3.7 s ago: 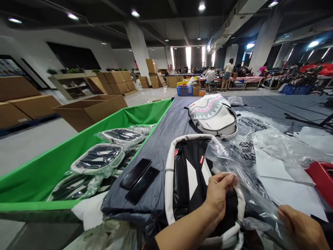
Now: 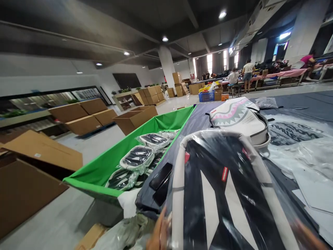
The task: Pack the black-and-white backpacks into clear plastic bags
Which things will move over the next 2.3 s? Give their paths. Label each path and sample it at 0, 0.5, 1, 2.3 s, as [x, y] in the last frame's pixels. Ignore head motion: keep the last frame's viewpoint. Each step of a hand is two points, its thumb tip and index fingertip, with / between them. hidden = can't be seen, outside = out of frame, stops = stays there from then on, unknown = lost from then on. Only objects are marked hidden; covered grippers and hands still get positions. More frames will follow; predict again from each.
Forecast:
black-and-white backpack: [226, 205] [222, 206] [213, 171] [207, 163]
clear plastic bag: [226, 201] [224, 205] [215, 181] [209, 183]
left hand: [176, 204]/[174, 192] [189, 202]/[187, 196] [192, 212]/[189, 211] [250, 228]/[241, 227]

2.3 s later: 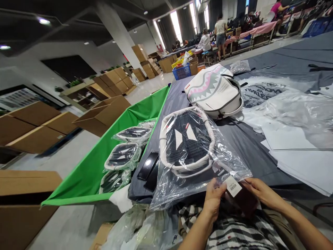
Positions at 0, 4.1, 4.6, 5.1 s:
black-and-white backpack: [186, 142] [196, 144] [196, 144] [193, 146]
clear plastic bag: [191, 158] [201, 163] [204, 163] [199, 158]
left hand: [228, 182]/[222, 183] [160, 204]/[164, 210] [155, 214]/[156, 206] [156, 220]/[163, 209]

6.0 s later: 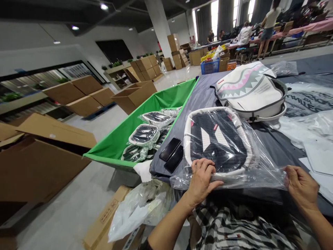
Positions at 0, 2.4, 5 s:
left hand: [224, 182]/[216, 172] [217, 169]/[210, 173] unknown
right hand: [285, 165]/[282, 168] outside outside

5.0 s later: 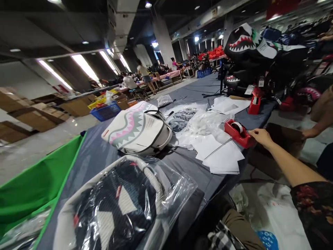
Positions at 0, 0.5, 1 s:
right hand: [249, 133]/[250, 135] [252, 133]/[254, 134] [215, 153]/[223, 162]

